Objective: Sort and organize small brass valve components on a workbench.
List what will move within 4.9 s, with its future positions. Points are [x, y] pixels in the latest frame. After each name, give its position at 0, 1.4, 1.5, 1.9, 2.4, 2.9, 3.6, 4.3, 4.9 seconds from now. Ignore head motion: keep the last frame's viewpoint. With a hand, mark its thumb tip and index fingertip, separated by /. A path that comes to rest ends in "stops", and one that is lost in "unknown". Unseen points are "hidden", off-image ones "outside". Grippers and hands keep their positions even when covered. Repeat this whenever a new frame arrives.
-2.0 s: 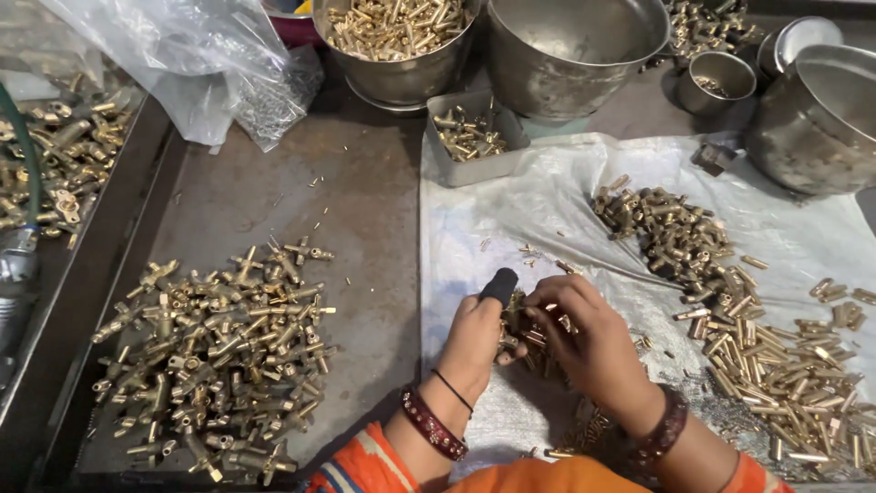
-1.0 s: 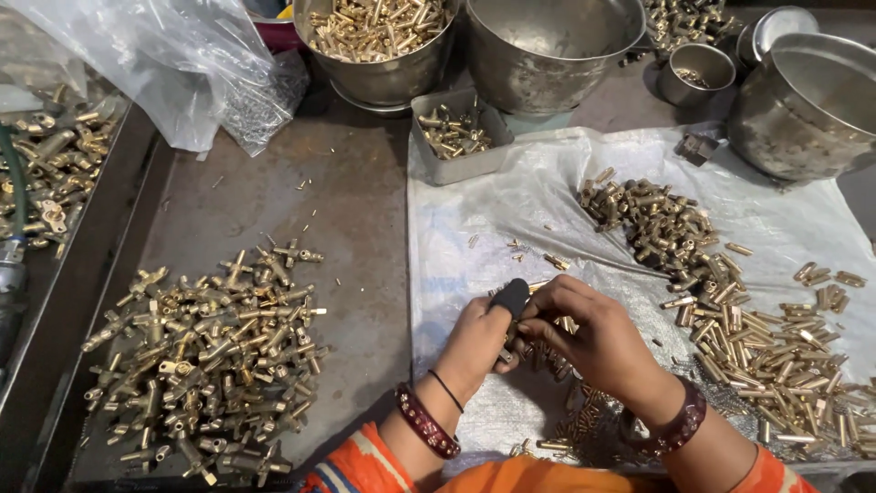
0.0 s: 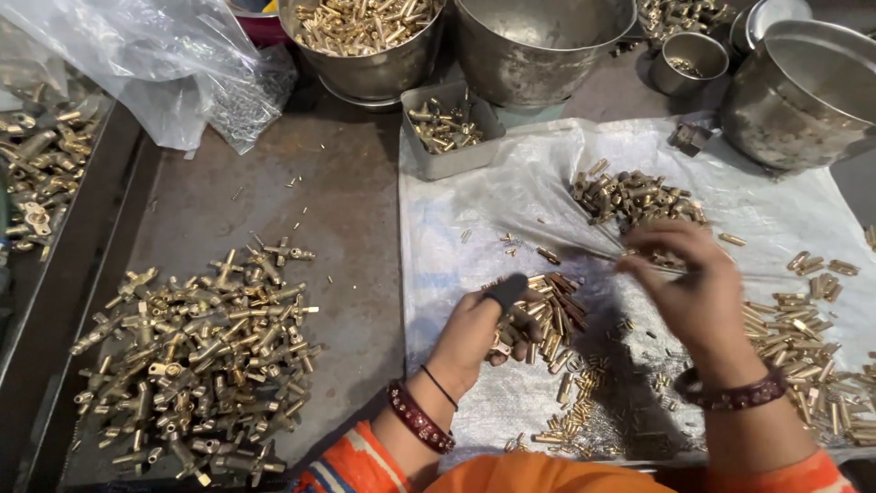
bunch of brass valve bodies: [506, 337] [498, 304] [499, 304] [488, 288] [508, 305] [527, 332] [490, 320] [495, 332] [510, 354]
left hand: [513, 287]/[541, 300] [515, 313]/[512, 285] [512, 316]/[511, 287] [507, 293]/[501, 278] [517, 318]/[523, 296] [539, 354]/[556, 339] [492, 284]/[509, 304] [498, 273]/[514, 309] [528, 316]/[546, 332]
right hand: [616, 267]/[623, 245] [538, 292]/[536, 272] [532, 293]/[531, 276] [548, 255]/[556, 243] [572, 288]/[562, 273] [556, 326]/[547, 311] [608, 375]/[593, 352] [523, 318]/[524, 300] [547, 349]/[548, 335]

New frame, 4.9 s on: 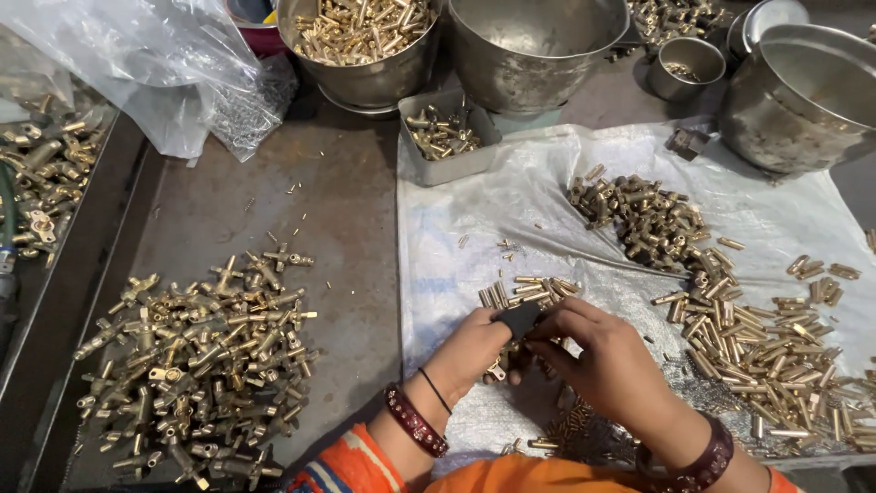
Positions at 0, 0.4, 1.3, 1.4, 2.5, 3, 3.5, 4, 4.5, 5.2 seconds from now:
bunch of brass valve bodies: [505, 356] [513, 342] [514, 314] [499, 315] [509, 314] [523, 322] [523, 319] [533, 328] [524, 326] [504, 296]
left hand: [523, 318]/[541, 334] [525, 309]/[541, 321] [533, 324]/[538, 303] [511, 307]/[522, 295] [520, 325]/[531, 301] [531, 339]/[528, 312] [533, 335]/[546, 316] [533, 345]/[539, 309] [532, 339]/[538, 308] [511, 314]/[525, 291]
right hand: [541, 351]/[541, 337] [608, 263]/[614, 247] [563, 308]/[560, 271] [574, 314]/[576, 279] [571, 329]/[563, 308] [564, 348]/[559, 317] [564, 323]/[560, 313] [559, 331]/[556, 313] [556, 336]/[536, 314] [577, 291]/[573, 274]

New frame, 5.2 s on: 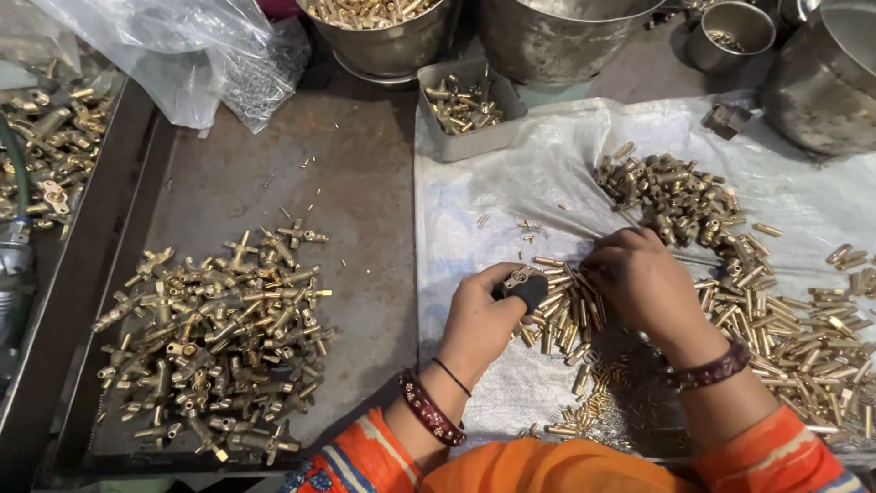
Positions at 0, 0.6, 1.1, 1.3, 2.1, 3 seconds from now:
bunch of brass valve bodies: [516, 281] [538, 298] [539, 303] [537, 305] [514, 321] [513, 327]
left hand: [522, 299]/[538, 276] [532, 323]/[542, 286] [541, 323]/[550, 295] [538, 324]/[546, 302] [519, 268]/[537, 303] [511, 273]/[533, 278]
right hand: [592, 278]/[588, 260] [577, 288]/[571, 268] [569, 288]/[559, 273] [568, 290]/[558, 276] [656, 301]/[648, 285] [543, 313]/[540, 289]

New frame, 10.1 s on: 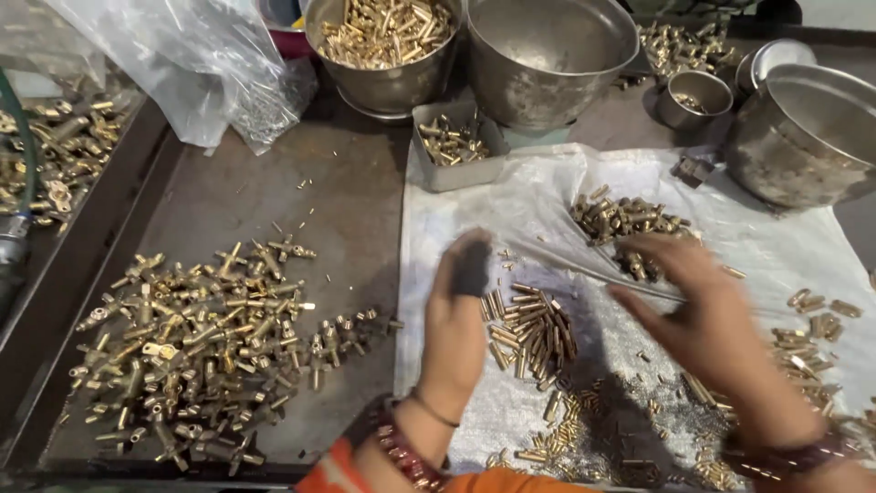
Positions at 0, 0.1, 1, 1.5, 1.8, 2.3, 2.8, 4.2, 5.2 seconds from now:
brass valve body: hidden hidden hidden hidden hidden hidden [550, 353] [508, 332] [538, 360]
left hand: [460, 257]/[480, 228] [498, 280]/[491, 242] [482, 303]/[474, 253] [478, 309]/[474, 264] [475, 308]/[476, 268] [538, 357]/[550, 316] [540, 378]/[554, 336] [514, 358]/[528, 328] [540, 385]/[540, 345]
right hand: [620, 295]/[628, 240] [577, 306]/[587, 253] [567, 296]/[572, 268] [570, 303]/[573, 278] [608, 294]/[615, 272] [703, 313]/[709, 298] [600, 385]/[600, 360] [677, 359]/[682, 336] [603, 358]/[591, 338]

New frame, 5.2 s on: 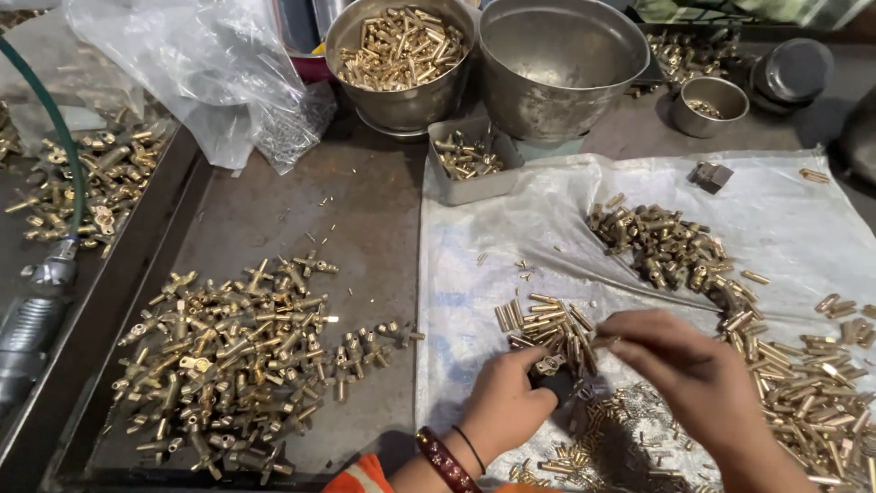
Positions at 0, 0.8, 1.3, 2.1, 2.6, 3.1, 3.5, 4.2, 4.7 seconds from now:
brass valve body: [549, 364] [556, 404] [521, 361] [521, 363] [524, 362] [526, 374] [526, 376] [529, 367] [522, 337]
left hand: [551, 388]/[551, 349] [569, 383]/[574, 400] [513, 320]/[539, 358] [513, 324]/[538, 357] [514, 316]/[538, 359] [512, 341]/[528, 351] [519, 335]/[530, 361] [527, 345]/[543, 364] [539, 360]/[541, 333]
right hand: [612, 361]/[600, 341] [579, 393]/[576, 347] [583, 301]/[579, 285] [583, 312]/[577, 296] [575, 308]/[576, 294] [548, 369]/[543, 350] [545, 372]/[545, 353] [645, 283]/[661, 262] [571, 287]/[567, 275]

